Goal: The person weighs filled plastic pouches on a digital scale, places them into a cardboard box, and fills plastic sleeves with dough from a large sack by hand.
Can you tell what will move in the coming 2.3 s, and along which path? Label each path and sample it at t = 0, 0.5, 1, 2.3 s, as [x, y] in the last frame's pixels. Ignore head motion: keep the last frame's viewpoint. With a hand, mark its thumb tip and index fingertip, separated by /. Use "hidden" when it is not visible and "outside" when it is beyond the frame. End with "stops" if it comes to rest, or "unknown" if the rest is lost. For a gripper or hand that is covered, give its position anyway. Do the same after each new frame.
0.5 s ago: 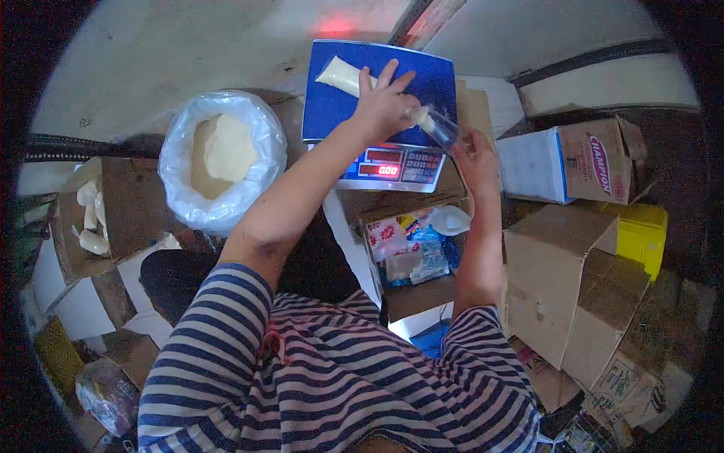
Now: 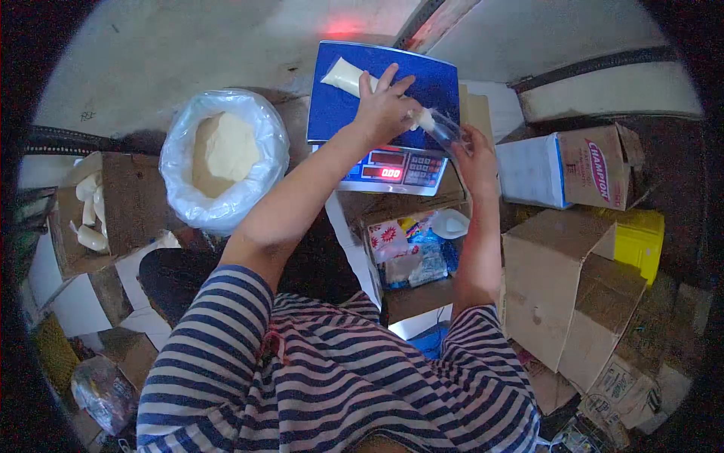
filled plastic pouch of pale dough: [382, 95] [382, 93] [379, 93] [300, 109]
left hand: [410, 120]/[417, 111] [384, 124]/[391, 108] [236, 206]/[235, 189] [156, 290]/[145, 277]
right hand: [454, 145]/[464, 128] [449, 141]/[459, 124] [450, 143]/[460, 126] [314, 134]/[324, 100]

